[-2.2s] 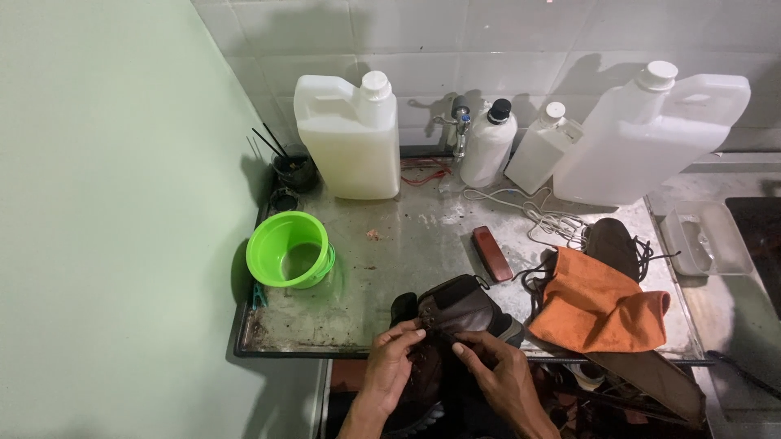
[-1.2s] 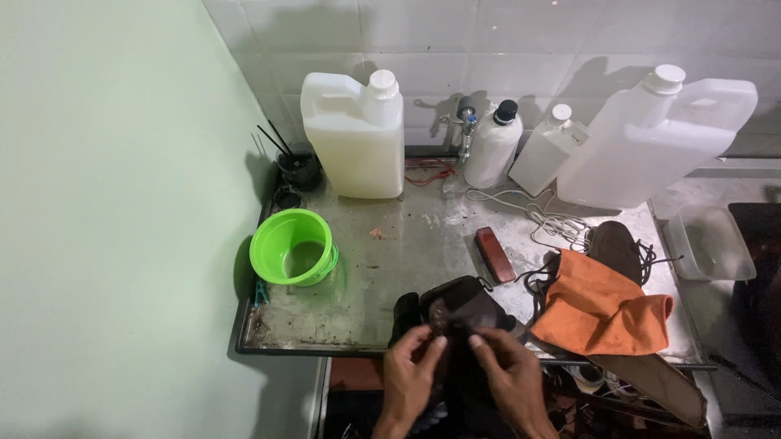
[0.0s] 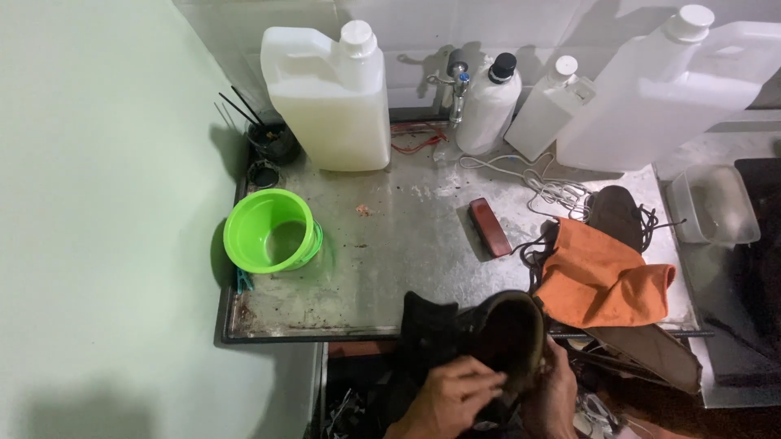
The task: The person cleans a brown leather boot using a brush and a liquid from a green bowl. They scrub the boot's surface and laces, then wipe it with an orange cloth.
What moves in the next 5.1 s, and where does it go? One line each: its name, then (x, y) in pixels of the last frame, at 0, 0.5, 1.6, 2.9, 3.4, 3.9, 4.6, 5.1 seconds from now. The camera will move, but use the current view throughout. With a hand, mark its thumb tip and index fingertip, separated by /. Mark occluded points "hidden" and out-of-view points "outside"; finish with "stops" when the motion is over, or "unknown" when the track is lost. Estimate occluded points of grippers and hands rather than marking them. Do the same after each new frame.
brown leather boot: (476, 348) (459, 311) (461, 313) (457, 310) (454, 314) (449, 321) stops
left hand: (500, 390)/(508, 377) (451, 319)/(451, 311) (452, 323)/(456, 314) (443, 322)/(451, 329) (443, 324)/(451, 322) (434, 321)/(446, 316) (433, 320)/(442, 326) (432, 319)/(440, 326)
right hand: (548, 336)/(539, 355) (481, 331)/(481, 316) (482, 330)/(478, 318) (479, 331)/(477, 318) (484, 323)/(481, 306) (488, 319)/(485, 303) (477, 327)/(476, 311) (480, 331)/(480, 314)

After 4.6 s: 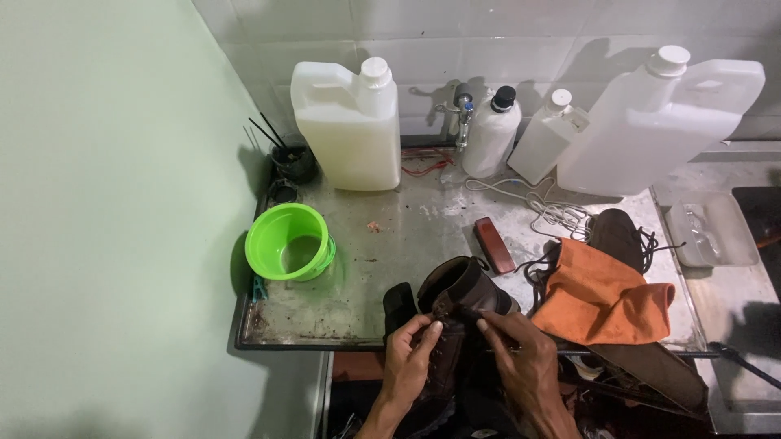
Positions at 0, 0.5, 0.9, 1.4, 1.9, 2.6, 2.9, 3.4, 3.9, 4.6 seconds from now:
small black brush: (476, 317) (480, 322) (481, 322) (475, 322) (466, 329) (468, 325) (463, 331) (470, 328) (467, 329) (465, 337)
right hand: (480, 332)/(479, 317) (482, 336)/(483, 320) (482, 336)/(484, 322) (477, 336)/(477, 324) (466, 342)/(466, 326) (474, 333)/(473, 325) (468, 341)/(467, 330) (469, 344)/(468, 326) (469, 345)/(468, 330) (468, 352)/(467, 336)

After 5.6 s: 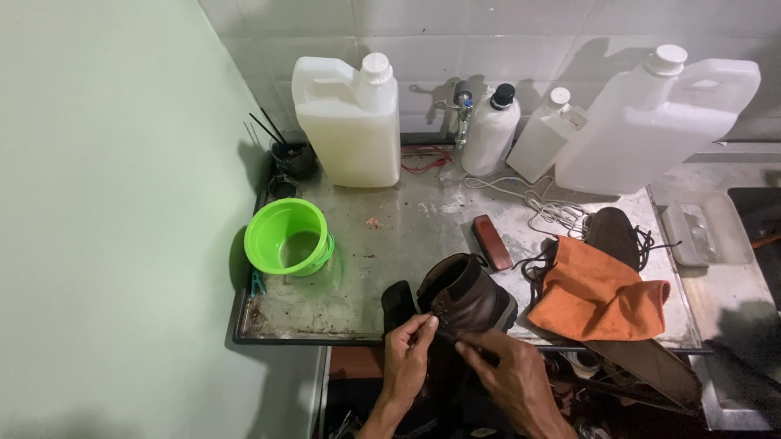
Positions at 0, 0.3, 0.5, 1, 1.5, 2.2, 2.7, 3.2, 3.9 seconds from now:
small black brush: (461, 340) (469, 328) (465, 331) (472, 329) (479, 327) (476, 329) (492, 305) (486, 336) (474, 340)
left hand: (434, 318)/(445, 316) (436, 319)/(449, 324) (435, 320)/(446, 326) (436, 320)/(448, 325) (436, 321)/(445, 333) (436, 318)/(444, 332) (436, 312)/(446, 320) (440, 314)/(447, 327) (443, 323)/(450, 335)
right hand: (464, 344)/(463, 332) (470, 340)/(471, 326) (469, 342)/(470, 329) (473, 343)/(474, 331) (479, 342)/(481, 331) (476, 341)/(477, 333) (499, 317)/(499, 305) (494, 343)/(489, 350) (480, 348)/(478, 349)

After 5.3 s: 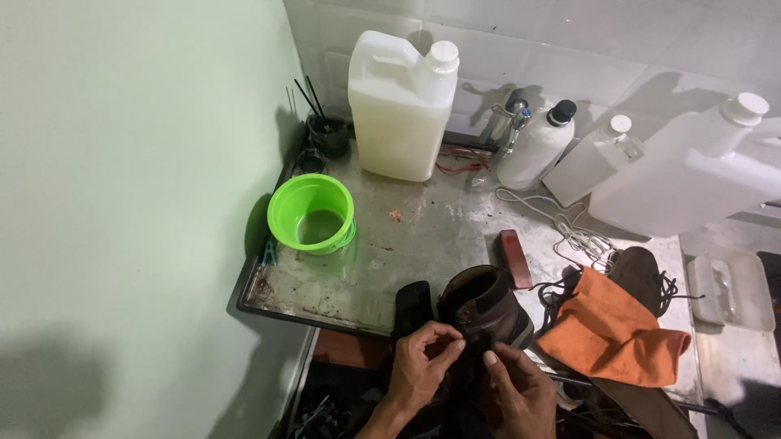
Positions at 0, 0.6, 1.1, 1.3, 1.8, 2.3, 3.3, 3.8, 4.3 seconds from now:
left hand: (463, 341)/(459, 338) (464, 341)/(464, 333) (464, 346)/(464, 325) (463, 350)/(465, 322) (458, 341)/(460, 315) (459, 339)/(468, 321) (460, 360)/(465, 327) (460, 360)/(468, 329) (457, 355)/(462, 327)
right hand: (489, 355)/(490, 350) (487, 352)/(494, 339) (483, 350)/(489, 340) (475, 361)/(477, 345) (485, 359)/(491, 342) (479, 362)/(480, 341) stops

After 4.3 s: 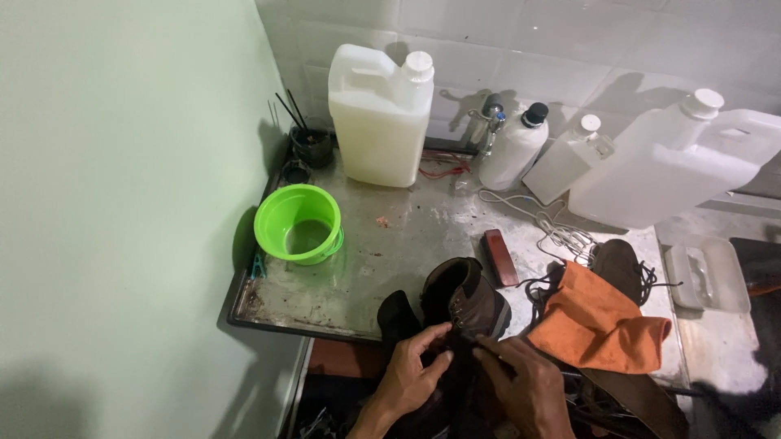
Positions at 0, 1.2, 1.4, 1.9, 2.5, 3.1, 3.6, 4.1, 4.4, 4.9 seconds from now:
small black brush: (478, 345) (471, 347) (479, 343) (474, 346) (472, 350) (476, 342) (489, 331) (475, 341) (476, 339) (466, 358)
left hand: (451, 353)/(454, 325) (453, 355)/(452, 336) (455, 353)/(451, 334) (452, 352)/(451, 334) (454, 349)/(453, 331) (454, 352)/(454, 334) (457, 359)/(457, 341) (454, 358)/(451, 341) (455, 353)/(449, 339) (454, 350)/(448, 333)
right hand: (473, 361)/(472, 340) (470, 362)/(471, 347) (476, 359)/(477, 341) (474, 363)/(474, 348) (476, 362)/(477, 342) (477, 360)/(478, 342) (474, 348)/(488, 338) (457, 349)/(471, 338) (458, 346)/(474, 333) (475, 365)/(473, 352)

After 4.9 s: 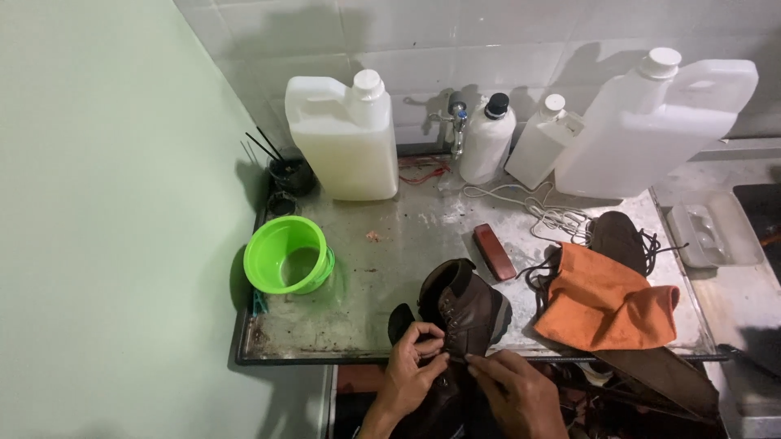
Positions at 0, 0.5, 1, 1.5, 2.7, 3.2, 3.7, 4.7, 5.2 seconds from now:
small black brush: (466, 361) (465, 352) (470, 347) (472, 346) (485, 338) (492, 334) (493, 334) (475, 360) (479, 372)
left hand: (452, 355)/(444, 339) (452, 353)/(450, 335) (456, 351)/(452, 335) (453, 356)/(451, 338) (460, 360)/(457, 344) (464, 357)/(468, 352) (463, 357)/(462, 332) (464, 375)/(465, 331) (466, 374)/(463, 330)
right hand: (476, 368)/(472, 354) (472, 360)/(467, 344) (477, 359)/(473, 344) (476, 359)/(472, 345) (464, 347)/(476, 326) (477, 337)/(479, 327) (482, 340)/(484, 325) (478, 374)/(471, 357) (481, 378)/(478, 362)

